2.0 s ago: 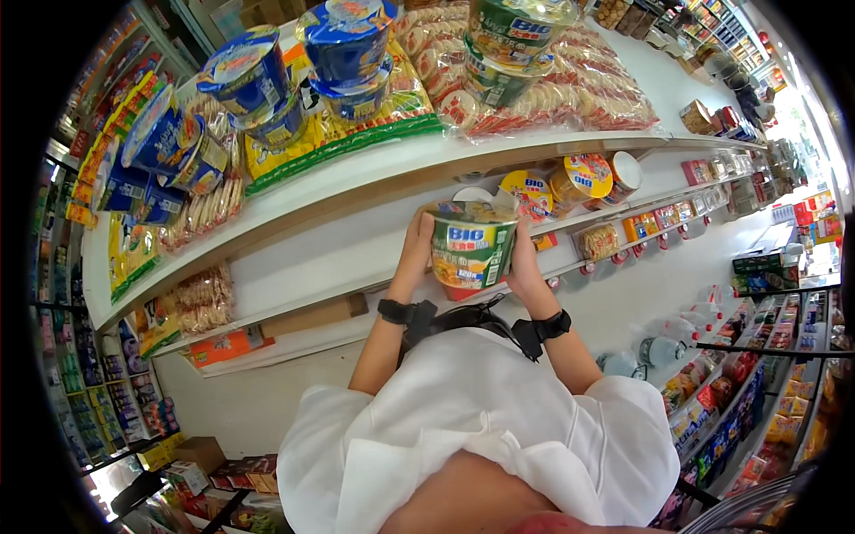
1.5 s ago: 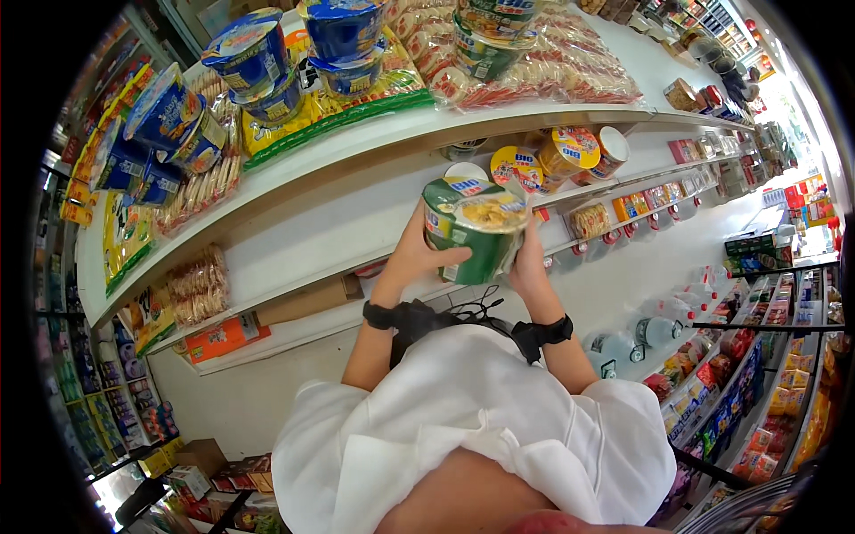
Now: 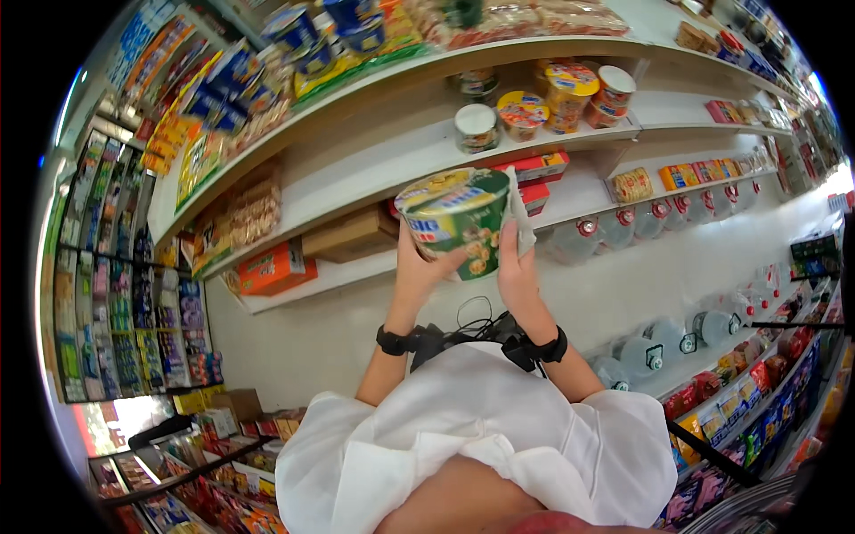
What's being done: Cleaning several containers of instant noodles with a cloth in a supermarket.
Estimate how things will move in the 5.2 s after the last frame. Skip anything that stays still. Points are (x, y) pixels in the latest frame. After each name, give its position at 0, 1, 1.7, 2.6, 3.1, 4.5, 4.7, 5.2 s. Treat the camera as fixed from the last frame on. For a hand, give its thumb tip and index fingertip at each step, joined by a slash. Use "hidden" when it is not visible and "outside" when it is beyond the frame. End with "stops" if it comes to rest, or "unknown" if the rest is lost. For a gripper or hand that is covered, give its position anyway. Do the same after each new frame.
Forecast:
grey cleaning cloth: (520, 218) (347, 277) (469, 220) (449, 185) (485, 97) (563, 5) (559, 14) (540, 21)
green instant noodle cup: (457, 222) (317, 282) (403, 223) (398, 127) (423, 98) outside outside outside
left hand: (454, 239)/(436, 206) (292, 284)/(325, 259) (385, 251)/(361, 206) (410, 181)/(383, 132) (425, 154)/(413, 94) (538, 35)/outside (531, 34)/outside (493, 110)/(499, 104)
right hand: (507, 221)/(503, 195) (350, 281)/(353, 259) (462, 196)/(446, 186) (469, 145)/(443, 145) (447, 118)/(477, 93) (541, 11)/outside (548, 18)/(554, 4) (537, 13)/(539, 13)

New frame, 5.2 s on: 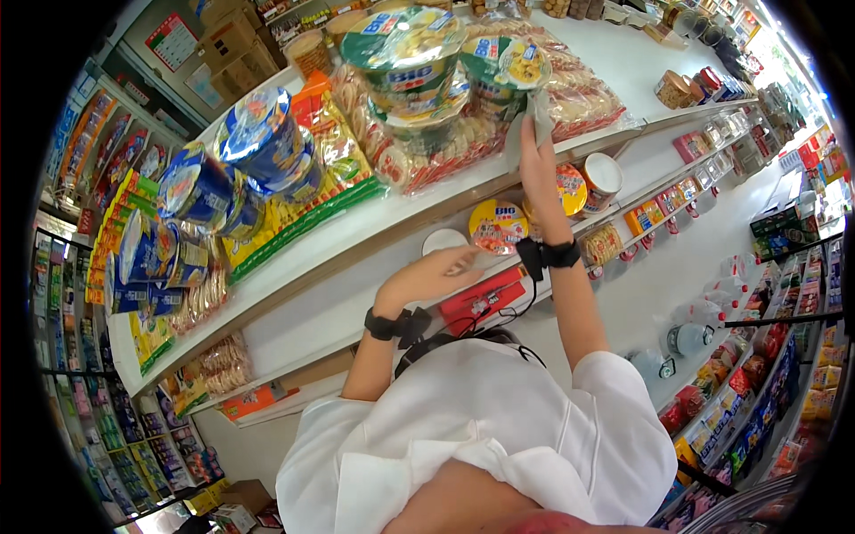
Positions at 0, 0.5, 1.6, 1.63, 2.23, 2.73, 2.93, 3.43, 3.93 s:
grey cleaning cloth: (526, 131) (503, 273) (457, 277) (454, 276) (369, 312) (463, 361) (543, 346) (547, 415) (493, 397)
green instant noodle cup: (445, 244) (445, 257) (422, 294) (420, 295) (396, 324) (405, 319) (468, 354) (471, 380) (435, 416)
left hand: (477, 276)/(479, 255) (447, 284)/(410, 247) (419, 335)/(378, 257) (418, 339)/(374, 259) (401, 353)/(354, 296) (441, 370)/(353, 311) (490, 426)/(445, 344) (505, 447)/(445, 387) (442, 495)/(400, 436)
right hand: (526, 123)/(522, 113) (516, 255)/(513, 247) (442, 271)/(435, 267) (432, 275)/(430, 268) (377, 333)/(353, 301) (455, 369)/(462, 318) (520, 368)/(512, 327) (523, 431)/(546, 384) (492, 407)/(454, 379)

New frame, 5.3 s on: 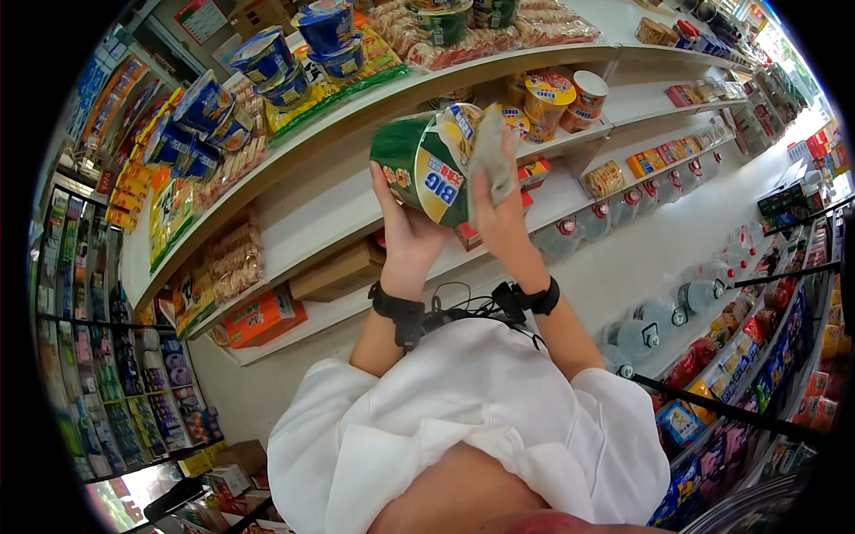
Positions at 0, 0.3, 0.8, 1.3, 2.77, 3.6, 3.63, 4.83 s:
grey cleaning cloth: (492, 158) (528, 175) (533, 153) (486, 192) (579, 47) outside outside hidden
green instant noodle cup: (427, 166) (452, 177) (459, 182) (401, 203) outside outside outside outside
left hand: (371, 164)/(426, 146) (401, 168)/(430, 155) (478, 239)/(426, 164) (402, 206)/(402, 195) (529, 31)/(499, 5) (508, 2)/outside (508, 1)/outside (456, 113)/(453, 116)
right hand: (469, 175)/(491, 130) (515, 169)/(509, 154) (531, 162)/(505, 151) (462, 211)/(458, 181) (543, 58)/(553, 41) outside outside (475, 92)/(474, 91)

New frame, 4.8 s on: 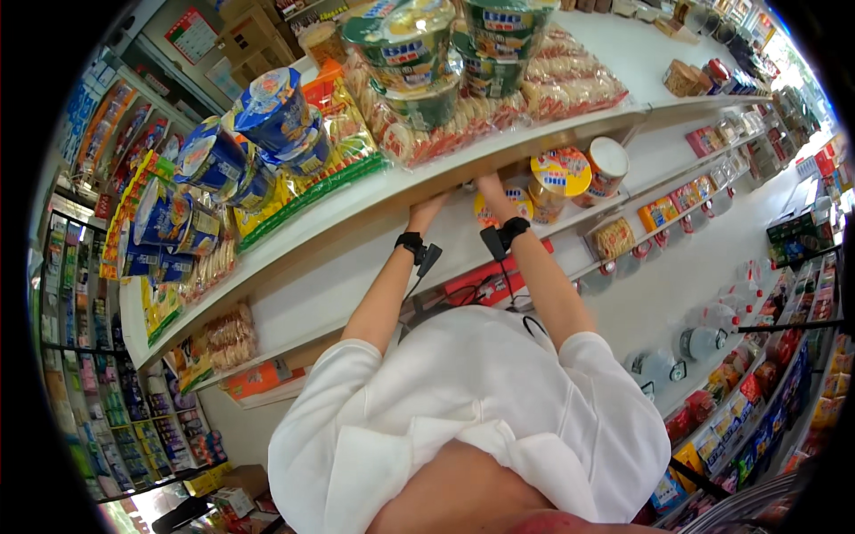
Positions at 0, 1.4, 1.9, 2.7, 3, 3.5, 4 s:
grey cleaning cloth: hidden (511, 239) (552, 336) (526, 355) (517, 331) (536, 337) (514, 379)
green instant noodle cup: hidden (456, 280) (536, 331) (467, 401) (455, 409) (459, 402) (432, 413)
left hand: (449, 191)/(446, 190) (464, 317)/(446, 246) (527, 345)/(519, 292) (487, 426)/(411, 373) (440, 455)/(390, 359) (478, 448)/(403, 375) (462, 438)/(385, 367)
right hand: (471, 161)/(471, 156) (498, 241)/(491, 231) (536, 354)/(541, 318) (521, 381)/(506, 344) (507, 344)/(484, 320) (534, 361)/(523, 319) (501, 391)/(495, 350)

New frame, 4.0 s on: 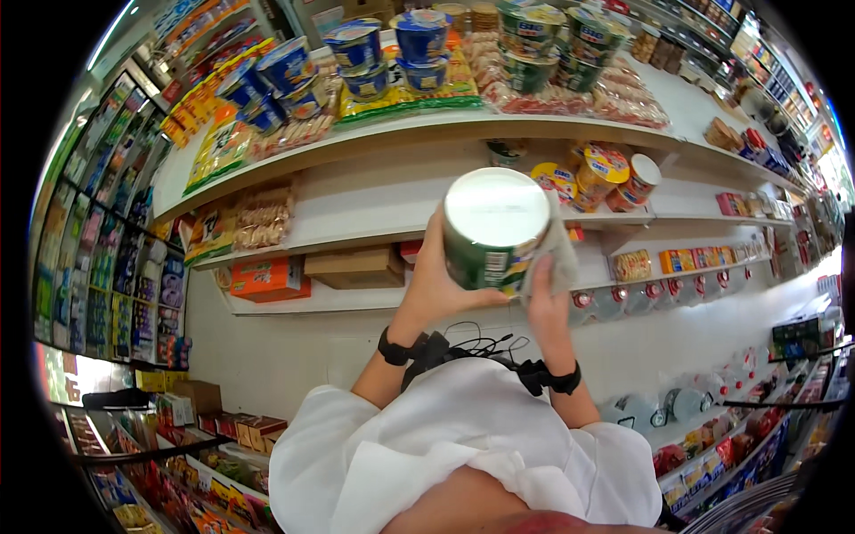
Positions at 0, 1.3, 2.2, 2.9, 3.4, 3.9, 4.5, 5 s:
grey cleaning cloth: (556, 254) (486, 292) (500, 270) (602, 289) (657, 283) (629, 210) (604, 164) (610, 121)
green instant noodle cup: (494, 228) (465, 222) (462, 255) (551, 280) (585, 277) (568, 215) (541, 169) (528, 89)
left hand: (500, 288)/(457, 202) (476, 273)/(427, 215) (403, 250)/(423, 237) (567, 337)/(590, 246) (614, 262)/(597, 235) (586, 242)/(567, 167) (532, 180)/(522, 120) (535, 121)/(484, 64)
right hand: (544, 255)/(544, 228) (502, 249)/(468, 233) (483, 268)/(492, 246) (602, 282)/(597, 267) (638, 286)/(663, 264) (599, 217)/(632, 191) (569, 177)/(586, 141) (571, 108)/(597, 67)

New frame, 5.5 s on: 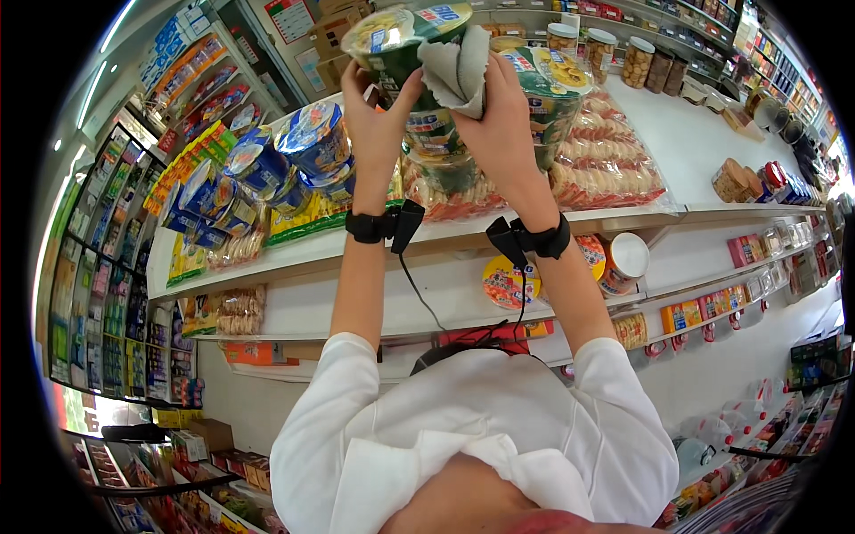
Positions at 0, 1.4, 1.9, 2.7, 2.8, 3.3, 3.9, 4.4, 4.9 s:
grey cleaning cloth: (457, 72) (507, 254) (477, 261) (529, 294) (530, 295) (551, 307) (585, 381) (580, 377) (536, 408)
green instant noodle cup: hidden hidden (450, 262) (433, 320) (434, 320) (487, 311) (466, 332) (435, 337) (477, 377)
left hand: (421, 77)/(369, 57) (444, 255)/(444, 252) (446, 255)/(448, 246) (401, 331)/(413, 322) (401, 332)/(415, 323) (433, 321)/(459, 321) (426, 349)/(477, 324) (398, 358)/(442, 325) (483, 416)/(466, 373)
right hand: (456, 105)/(472, 57) (495, 255)/(497, 252) (474, 246)/(474, 247) (547, 288)/(541, 279) (554, 289)/(546, 281) (531, 313)/(540, 293) (614, 376)/(598, 356) (611, 380)/(591, 354) (512, 416)/(520, 386)

